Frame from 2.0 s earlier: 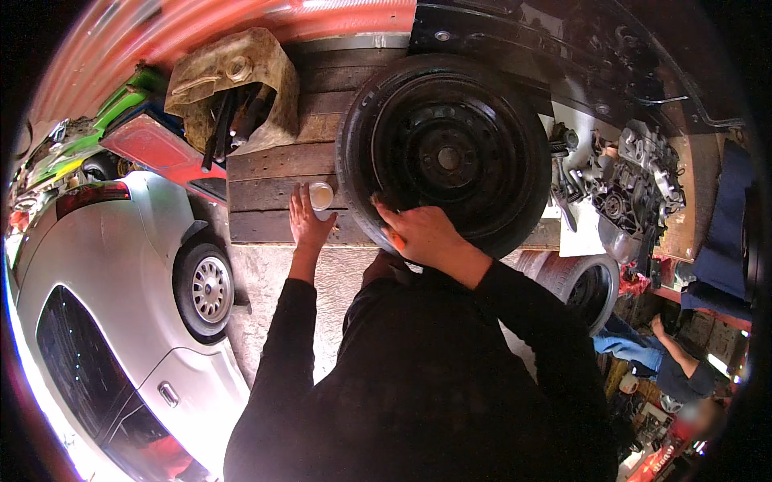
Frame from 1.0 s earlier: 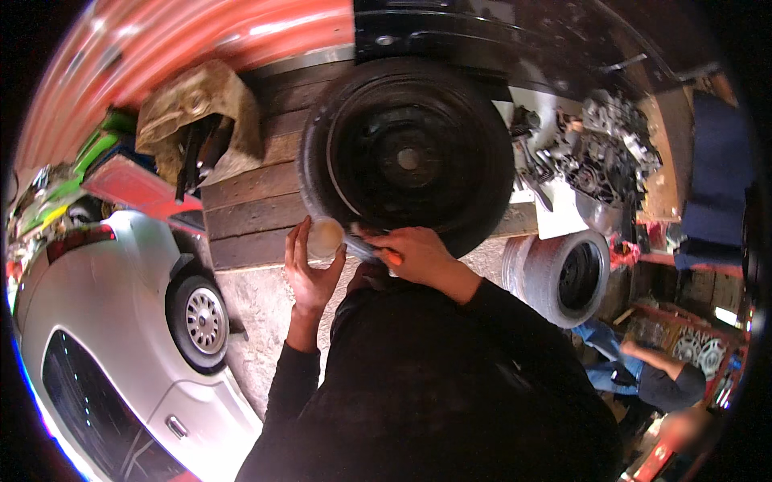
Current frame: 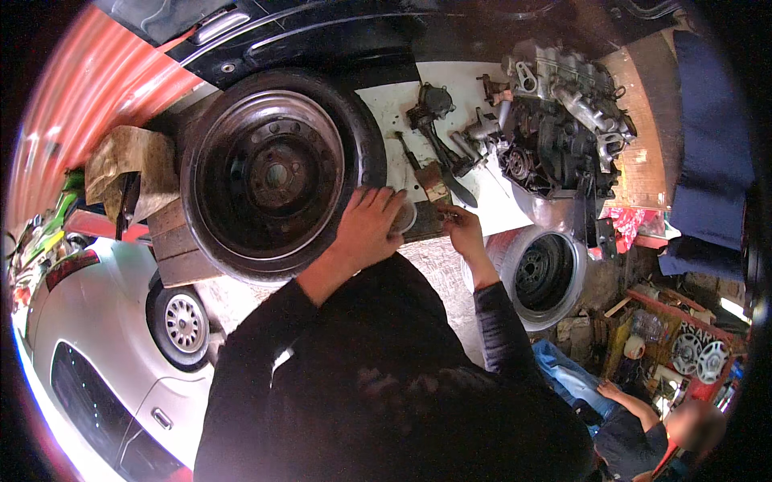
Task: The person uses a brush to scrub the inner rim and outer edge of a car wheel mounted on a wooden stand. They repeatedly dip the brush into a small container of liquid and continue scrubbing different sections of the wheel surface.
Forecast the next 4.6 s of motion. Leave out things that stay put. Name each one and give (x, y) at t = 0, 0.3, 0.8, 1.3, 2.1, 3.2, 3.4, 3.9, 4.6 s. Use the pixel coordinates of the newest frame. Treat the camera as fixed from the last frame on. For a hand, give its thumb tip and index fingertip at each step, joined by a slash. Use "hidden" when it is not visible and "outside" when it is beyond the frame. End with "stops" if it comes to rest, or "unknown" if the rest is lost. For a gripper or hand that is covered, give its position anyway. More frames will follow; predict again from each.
black steel car wheel with tire: (280, 176) (280, 176) (280, 176) (280, 176) (280, 176) (289, 179) (289, 176) (285, 178) (254, 190)
small clear plastic cup: (404, 216) (423, 193) hidden hidden hidden (411, 179) stops
paintbrush with orange and black handle: (440, 200) (440, 189) (433, 181) (432, 172) (431, 182) (439, 169) stops
left hand: (397, 238)/(403, 192) (409, 203)/(422, 177) (404, 184)/(409, 172) (396, 183)/(401, 160) (403, 196)/(406, 162) (257, 292)/(277, 274) (262, 281)/(284, 253) (250, 285)/(273, 262) (190, 273)/(211, 254)
right hand: (445, 224)/(439, 210) (444, 205)/(441, 198) (435, 198)/(435, 189) (434, 185)/(432, 177) (433, 195)/(435, 188) (395, 197)/(379, 208) (397, 185)/(381, 190) (410, 191)/(387, 189) (336, 247)/(318, 247)

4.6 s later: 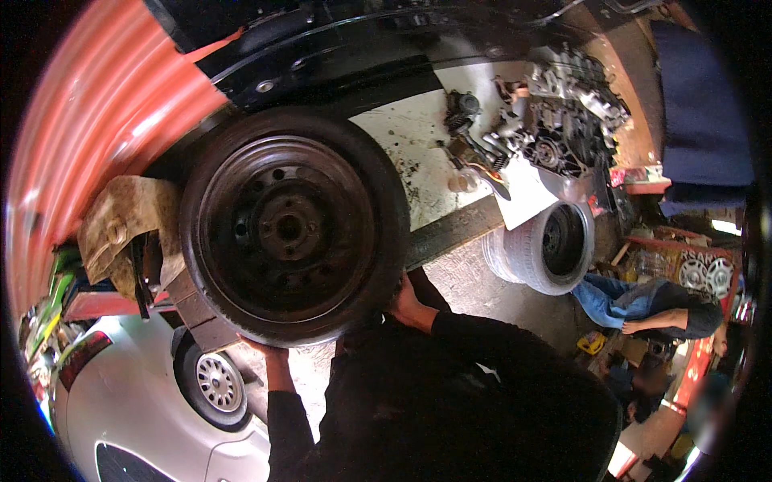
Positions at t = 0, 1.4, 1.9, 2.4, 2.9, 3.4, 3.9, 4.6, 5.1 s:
small clear plastic cup: (460, 183) (446, 188) (421, 124) (421, 109) (430, 106) stops
small dark-handled wire brush: (456, 166) (456, 166) (456, 166) (456, 166) (456, 166) (435, 173) (453, 194) hidden hidden
left hand: (236, 335)/(251, 307) (407, 290)/(396, 285) (408, 311)/(398, 308) (414, 312)/(403, 308) (403, 293)/(393, 288) (401, 270)/(392, 262) (404, 284)/(393, 277) (412, 277)/(402, 272) (420, 302)/(409, 300)
right hand: (400, 264)/(376, 269) (451, 203)/(441, 171) (420, 134)/(416, 102) (422, 123)/(417, 92) (477, 176)/(474, 165) (445, 187)/(441, 176) (457, 210)/(447, 201) (495, 147)/(498, 135) (460, 112)/(447, 92)

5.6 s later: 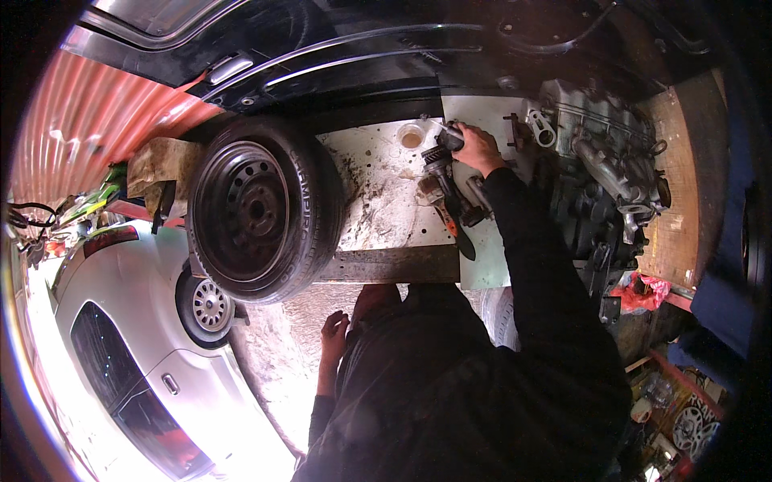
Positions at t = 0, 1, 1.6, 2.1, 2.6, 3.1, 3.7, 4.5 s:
small dark-handled wire brush: hidden (436, 225) (335, 278) (317, 275) (354, 243) (361, 212) (370, 214) (311, 296)
metal water pump with pulley: (452, 137) (375, 248) (298, 267) (272, 253) (285, 265) (322, 277) (317, 273) (292, 292)
left hand: (345, 319)/(343, 313) (364, 251)/(369, 209) (300, 274)/(297, 216) (262, 262)/(277, 209) (282, 283)/(268, 217) (338, 323)/(283, 243) (323, 309)/(318, 234) (314, 310)/(320, 244)
right hand: (455, 153)/(458, 126) (400, 245)/(404, 213) (365, 302)/(346, 272) (355, 301)/(332, 275) (342, 270)/(351, 246) (368, 259)/(367, 240) (347, 267)/(359, 237) (367, 313)/(318, 292)

